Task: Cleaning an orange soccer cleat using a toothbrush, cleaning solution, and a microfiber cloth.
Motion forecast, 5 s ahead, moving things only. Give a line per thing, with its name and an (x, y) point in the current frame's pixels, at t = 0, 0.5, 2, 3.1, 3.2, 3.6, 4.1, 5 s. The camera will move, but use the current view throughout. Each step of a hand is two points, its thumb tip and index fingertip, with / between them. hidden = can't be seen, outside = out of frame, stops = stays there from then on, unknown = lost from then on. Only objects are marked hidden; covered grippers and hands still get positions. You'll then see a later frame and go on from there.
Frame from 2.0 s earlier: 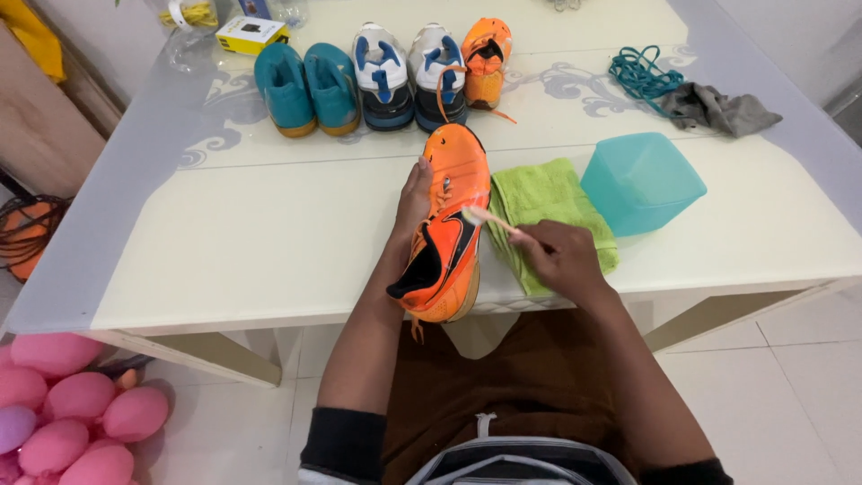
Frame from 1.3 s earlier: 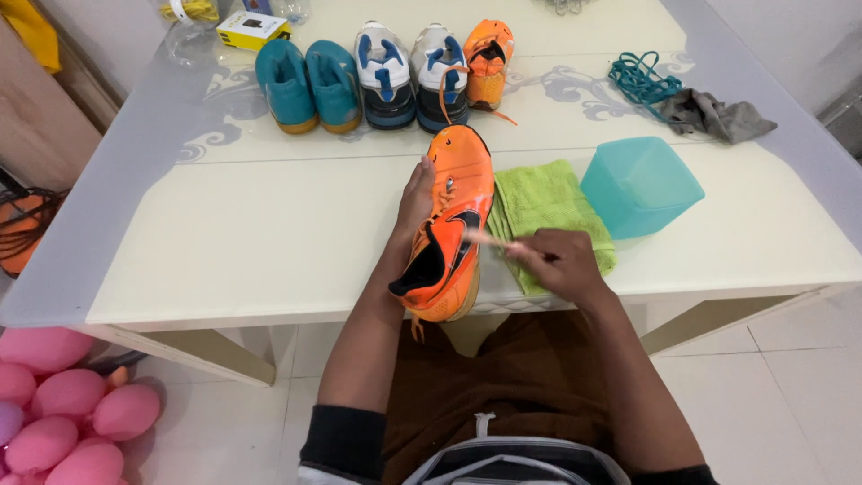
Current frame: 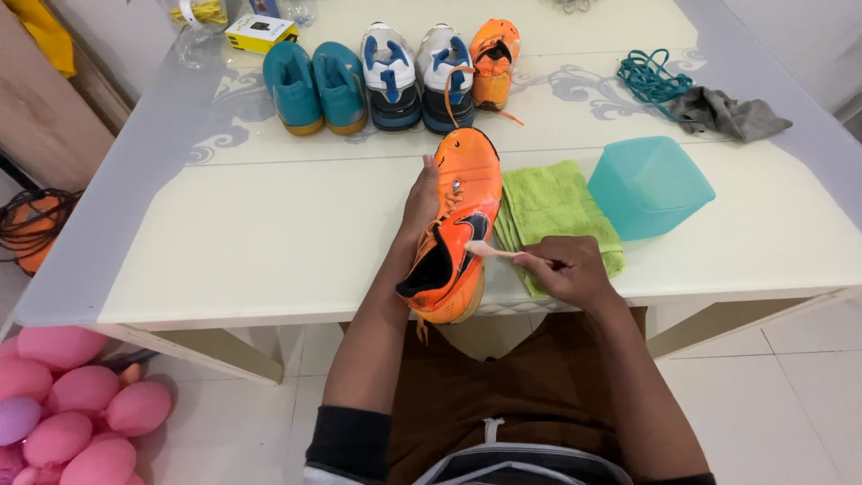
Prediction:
pink toothbrush: (505, 255) (493, 238) (687, 216) (663, 190) (665, 187) (665, 188) (544, 208) (546, 194)
left hand: (433, 148)/(445, 152) (441, 151)/(439, 159) (445, 165)/(450, 162) (454, 156)/(441, 162) (457, 150)/(444, 157) (445, 159)/(434, 164) (442, 168)/(440, 168) (485, 147)/(472, 155)
right hand: (516, 255)/(516, 254) (498, 249)/(511, 250) (693, 260)/(708, 243) (706, 197)/(698, 198) (708, 194)/(699, 194) (696, 196)/(699, 184) (568, 227)/(563, 214) (559, 215)/(558, 205)

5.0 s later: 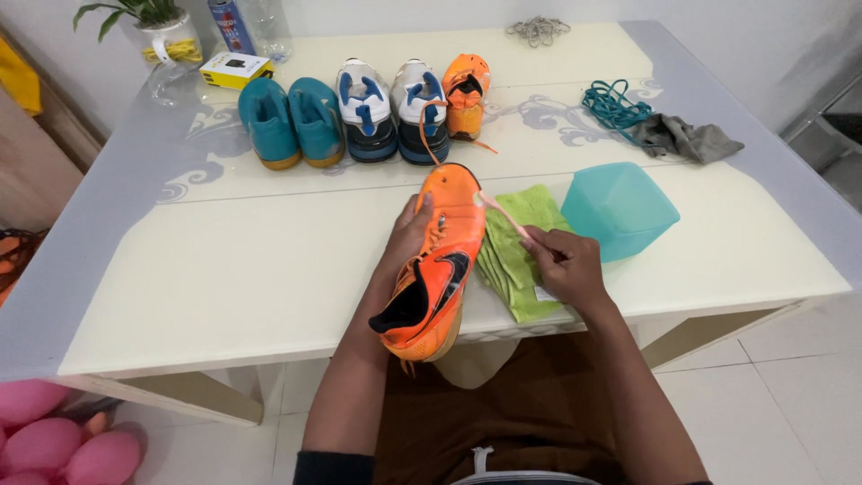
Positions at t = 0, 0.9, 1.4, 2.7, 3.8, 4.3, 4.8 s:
pink toothbrush: (512, 222) (511, 225) (505, 236) (506, 230) (501, 242) (495, 258) (505, 204)
left hand: (448, 181)/(439, 187) (428, 187)/(443, 196) (420, 193)/(433, 201) (424, 187)/(439, 198) (418, 188)/(410, 190) (421, 190)/(412, 191) (438, 191)/(428, 189)
right hand: (525, 242)/(524, 232) (521, 243)/(524, 238) (514, 254)/(517, 248) (516, 251)/(519, 246) (515, 253)/(515, 256) (510, 265)/(511, 264) (517, 221)/(512, 224)

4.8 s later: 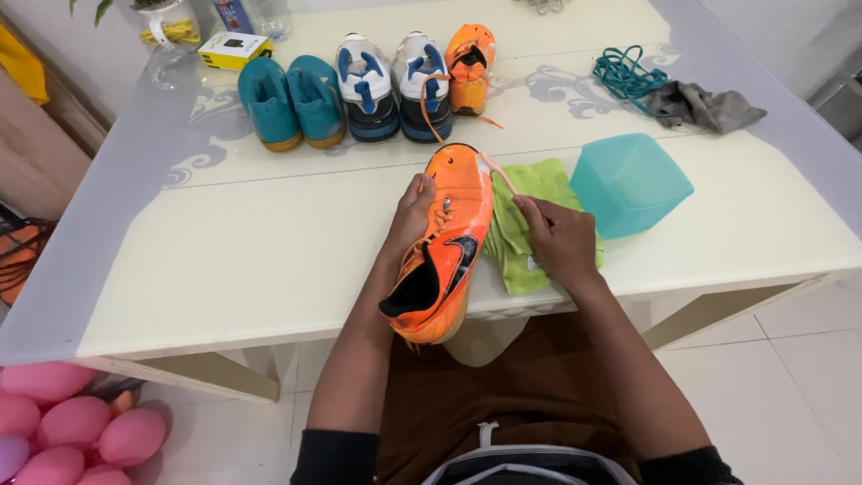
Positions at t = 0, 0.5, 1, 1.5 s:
orange soccer cleat: (444, 245) (437, 239) (442, 240) (426, 234)
pink toothbrush: (508, 182) (510, 196) (510, 196) (525, 204)
left hand: (439, 170)/(430, 168) (425, 170)/(416, 170) (430, 170)/(440, 167) (408, 176)/(406, 169)
right hand: (520, 199)/(515, 202) (520, 212)/(521, 213) (520, 217)/(523, 215) (543, 230)/(535, 212)

